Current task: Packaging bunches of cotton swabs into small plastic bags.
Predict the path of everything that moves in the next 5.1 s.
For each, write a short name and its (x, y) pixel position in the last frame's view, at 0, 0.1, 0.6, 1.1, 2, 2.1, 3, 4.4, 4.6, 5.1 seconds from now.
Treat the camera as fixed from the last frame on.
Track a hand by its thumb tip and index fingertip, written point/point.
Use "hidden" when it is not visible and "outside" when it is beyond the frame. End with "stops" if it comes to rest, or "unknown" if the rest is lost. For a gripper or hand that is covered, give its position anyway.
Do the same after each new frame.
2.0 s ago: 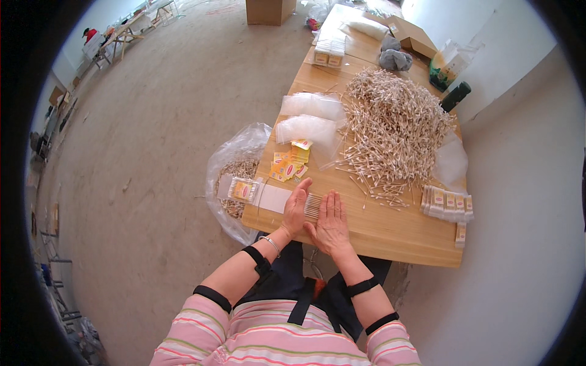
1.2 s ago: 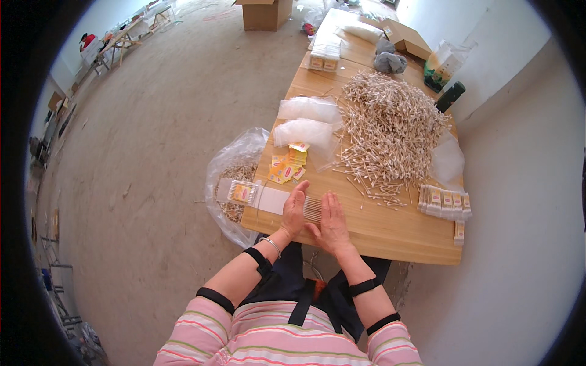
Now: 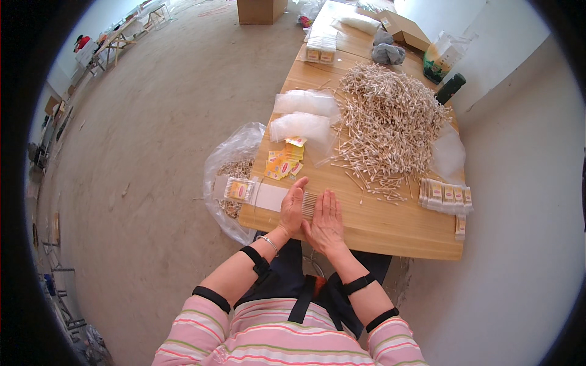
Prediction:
left hand: (298, 188)/(303, 179) (299, 187)/(304, 179) (303, 212)/(303, 194) (309, 237)/(310, 213) (312, 233)/(309, 206) (312, 233)/(310, 206) (314, 223)/(310, 199) (305, 219)/(306, 196) (305, 218)/(306, 196) (308, 212)/(307, 193)

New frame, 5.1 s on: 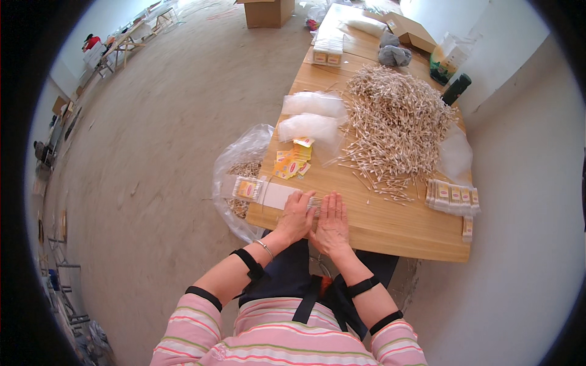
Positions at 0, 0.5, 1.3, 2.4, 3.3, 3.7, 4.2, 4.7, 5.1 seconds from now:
bunch of wooden cotton swabs: (317, 207) (306, 203) (287, 197) (278, 196) (264, 191) (258, 190) hidden hidden hidden
left hand: (315, 211)/(314, 193) (298, 191)/(302, 180) (278, 183)/(286, 175) (268, 183)/(271, 170) (245, 178)/(249, 169) (237, 173)/(250, 170) (243, 177)/(247, 173) (297, 203)/(300, 186) (325, 207)/(329, 191)
right hand: (306, 226)/(328, 196) (296, 218)/(317, 192) (278, 212)/(297, 188) (269, 214)/(290, 188) (250, 209)/(271, 182) (260, 187)/(277, 168) (248, 186)/(260, 167) (361, 188)/(376, 178) (331, 209)/(330, 200)

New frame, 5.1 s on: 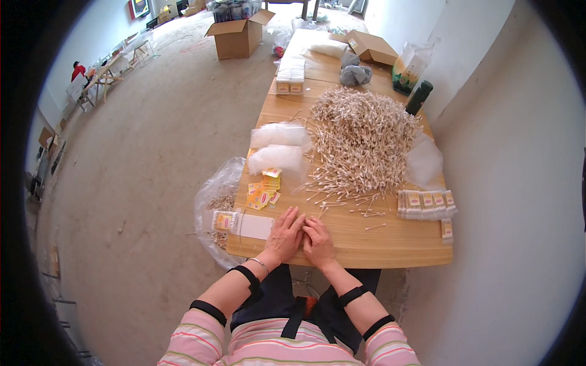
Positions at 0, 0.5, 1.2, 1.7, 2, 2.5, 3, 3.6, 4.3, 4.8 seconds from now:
bunch of wooden cotton swabs: hidden (312, 229) (314, 234) (317, 239) (313, 236) (315, 236) (314, 238) (314, 232) stops
left hand: (301, 232)/(303, 216) (305, 232)/(306, 226) (306, 235)/(305, 231) (309, 240)/(308, 236) (308, 235)/(304, 214) (310, 237)/(307, 219) (305, 238)/(305, 234) (307, 237)/(305, 220) (307, 237)/(309, 229) (305, 238)/(306, 217)
right hand: (307, 233)/(304, 225) (321, 208)/(321, 197) (330, 228)/(334, 218) (339, 225)/(344, 214) (338, 229)/(344, 219) (334, 228)/(336, 219) (341, 221)/(343, 219) (343, 221)/(346, 210) (340, 220)/(338, 219) (334, 224)/(339, 212)

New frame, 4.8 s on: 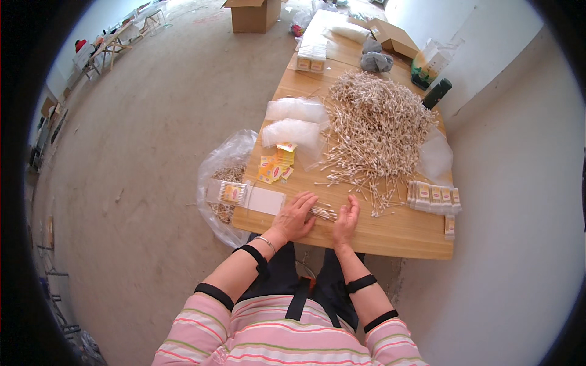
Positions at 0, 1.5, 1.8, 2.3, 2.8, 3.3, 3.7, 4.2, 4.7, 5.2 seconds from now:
bunch of wooden cotton swabs: (322, 213) (311, 211) (310, 209) (306, 207) (302, 208) (307, 208) (304, 208) stops
left hand: (313, 217)/(317, 196) (291, 199)/(294, 188) (298, 196)/(301, 187) (295, 191)/(301, 183) (292, 190)/(299, 182) (293, 190)/(299, 181) (291, 190)/(298, 183) (293, 192)/(300, 185) (292, 193)/(299, 187) (303, 240)/(303, 218)
right hand: (343, 206)/(348, 195) (325, 211)/(340, 193) (322, 205)/(331, 188) (318, 200)/(323, 185) (297, 222)/(312, 196) (321, 198)/(327, 184) (303, 218)/(319, 195) (297, 226)/(314, 199) (295, 226)/(312, 199) (297, 232)/(313, 198)

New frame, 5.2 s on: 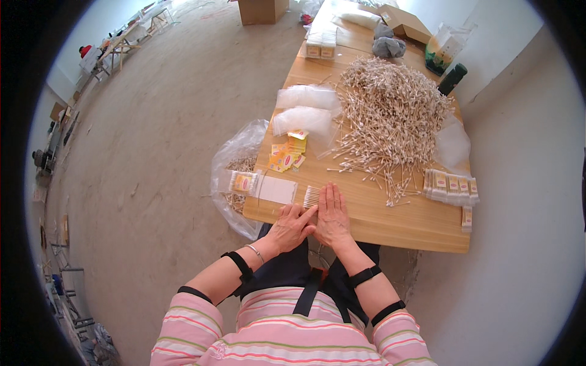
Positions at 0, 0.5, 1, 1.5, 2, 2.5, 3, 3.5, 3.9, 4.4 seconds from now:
left hand: (315, 230)/(315, 208) (316, 229)/(315, 205) (317, 226)/(317, 201) (317, 221)/(316, 200) (317, 216)/(317, 197) (312, 212)/(317, 194) (313, 211)/(315, 191) (314, 211)/(315, 188) (313, 205)/(315, 196) (298, 184)/(300, 173)
right hand: (309, 221)/(326, 187) (311, 220)/(325, 187) (311, 219)/(326, 187) (313, 219)/(326, 187) (312, 217)/(326, 187) (309, 217)/(325, 187) (309, 216)/(326, 187) (308, 218)/(326, 187) (308, 218)/(325, 190) (299, 209)/(318, 186)

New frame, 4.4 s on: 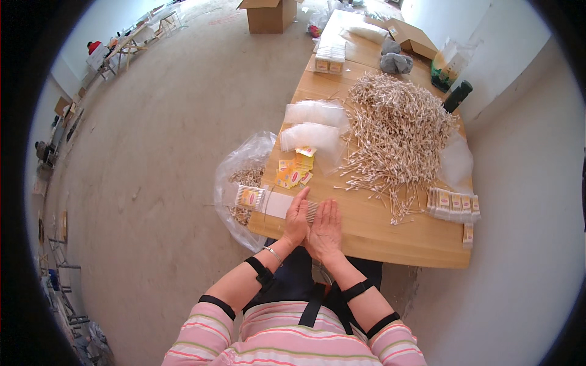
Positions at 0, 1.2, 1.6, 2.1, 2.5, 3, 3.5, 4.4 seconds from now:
small clear plastic bag with yellow label: (248, 197) (256, 200) (258, 198) (260, 198) (256, 198) (257, 196) (255, 198) (249, 197)
bunch of wooden cotton swabs: (312, 211) (282, 207) (272, 202) (270, 201) (271, 200) hidden hidden hidden
left hand: (304, 200)/(306, 189) (251, 190)/(248, 177) (249, 187)/(251, 179) (250, 187)/(252, 177) (243, 181)/(249, 174) (251, 186)/(258, 178) (238, 197)/(237, 196) (253, 191)/(258, 194)
right hand: (303, 225)/(323, 202) (275, 220)/(295, 196) (263, 217)/(283, 192) (260, 215)/(281, 191) (271, 199)/(288, 180) (263, 192)/(270, 178) (259, 197)/(262, 181) (255, 197)/(257, 183)

